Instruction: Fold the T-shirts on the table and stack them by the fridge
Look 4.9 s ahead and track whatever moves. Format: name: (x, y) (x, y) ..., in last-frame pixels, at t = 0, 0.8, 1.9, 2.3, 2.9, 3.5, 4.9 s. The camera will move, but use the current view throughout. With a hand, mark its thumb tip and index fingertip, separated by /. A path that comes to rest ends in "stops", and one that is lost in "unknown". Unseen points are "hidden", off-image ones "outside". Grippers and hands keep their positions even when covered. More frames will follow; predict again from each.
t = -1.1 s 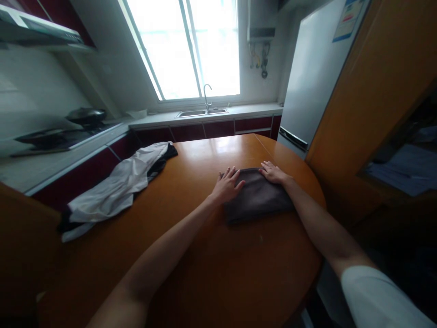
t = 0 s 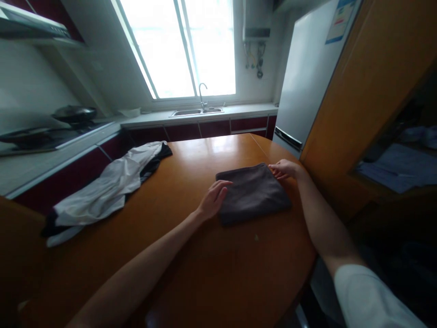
folded dark grey T-shirt: (252, 192) (251, 192) (278, 161) (277, 161) (275, 161) (277, 158) (280, 156)
left hand: (227, 189)/(233, 186) (220, 182)/(224, 183) (224, 184)/(225, 181) (226, 187)/(226, 178) (226, 188)/(227, 178) stops
right hand: (265, 166)/(271, 171) (260, 170)/(265, 172) (282, 144)/(288, 147) (282, 147)/(285, 144) (280, 149)/(284, 145) (257, 175)/(261, 162) (264, 168)/(265, 164)

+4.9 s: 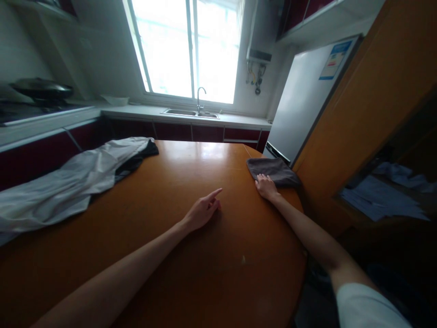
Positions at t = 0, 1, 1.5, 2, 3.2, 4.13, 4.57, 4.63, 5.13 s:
white T-shirt: (74, 180) (74, 180) (74, 180) (74, 180) (74, 186) (122, 185) (152, 190) (161, 190) (197, 206)
left hand: (219, 201)/(222, 189) (219, 200)/(223, 194) (220, 204)/(222, 211) (222, 209)/(223, 213) (113, 188)/(107, 180) (177, 191)/(179, 186) (202, 208)/(202, 206) (207, 216)/(209, 213) (213, 233)/(215, 229)
right hand: (256, 181)/(257, 177) (267, 171)/(271, 167) (223, 189)/(223, 183) (224, 189)/(224, 184) (225, 189)/(225, 184) (224, 189)/(224, 184) (226, 183)/(225, 179) (228, 181)/(227, 177) (218, 196)/(212, 191)

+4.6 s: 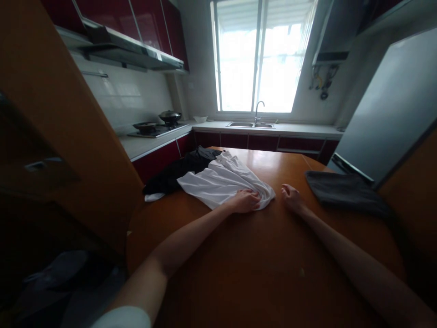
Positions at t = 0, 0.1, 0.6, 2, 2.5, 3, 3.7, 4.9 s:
white T-shirt: (224, 182) (230, 184) (257, 203) (264, 200) (270, 202) (257, 184) (250, 187) (252, 199)
left hand: (259, 206)/(259, 205) (264, 214)/(265, 213) (271, 230)/(272, 228) unknown
right hand: (282, 189)/(281, 185) (285, 187)/(283, 183) (275, 199)/(268, 194) (282, 196)/(278, 189) (277, 214)/(279, 203) (270, 205)/(265, 200) (266, 201)/(266, 200) (293, 262)/(280, 235)

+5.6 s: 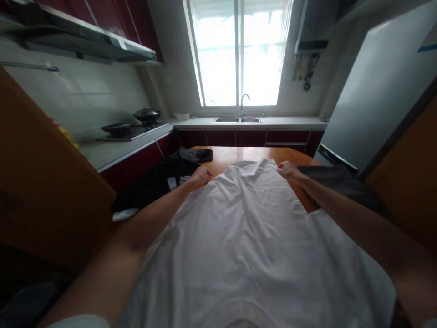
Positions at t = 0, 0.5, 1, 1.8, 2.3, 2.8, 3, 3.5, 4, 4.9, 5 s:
white T-shirt: (246, 228) (250, 222) (249, 219) (242, 217) (248, 219) (248, 219) (247, 215) (246, 217) (241, 216) stops
left hand: (212, 178)/(213, 178) (238, 169)/(235, 170) (234, 163)/(232, 162) (212, 161)/(214, 162) (225, 173)/(226, 168) (215, 158)/(213, 159) (215, 147)/(211, 145) (219, 171)/(216, 166) (200, 168)/(202, 165) (217, 203)/(221, 191) (214, 223)/(221, 208)

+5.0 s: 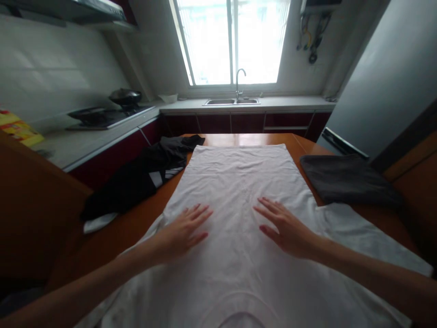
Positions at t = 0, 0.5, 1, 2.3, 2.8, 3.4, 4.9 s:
white T-shirt: (238, 210) (238, 210) (238, 210) (238, 210) (238, 210) (243, 223) (246, 231)
left hand: (206, 233)/(214, 212) (205, 294)/(218, 256) (199, 237)/(203, 215) (185, 219)/(186, 203) (183, 224)/(185, 211) (147, 232)/(150, 229) (91, 269)/(80, 275)
right hand: (260, 226)/(251, 207) (267, 306)/(251, 260) (277, 229)/(275, 208) (261, 203)/(261, 187) (226, 211)/(228, 197) (219, 218)/(221, 203) (221, 220)/(222, 207)

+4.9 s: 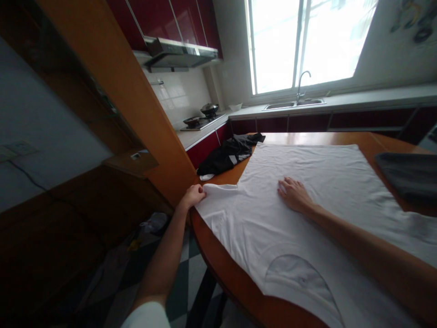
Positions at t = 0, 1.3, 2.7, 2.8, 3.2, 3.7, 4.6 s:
left hand: (205, 193)/(202, 194) (248, 186)/(244, 186) (250, 187)/(249, 186) (251, 188)/(250, 187) (250, 181)/(251, 181) (243, 182)/(241, 183) (242, 182)/(242, 183)
right hand: (279, 189)/(279, 182) (256, 237)/(258, 237) (264, 202)/(260, 195) (264, 203)/(260, 196) (266, 195)/(263, 182) (261, 223)/(268, 224) (262, 231)/(272, 231)

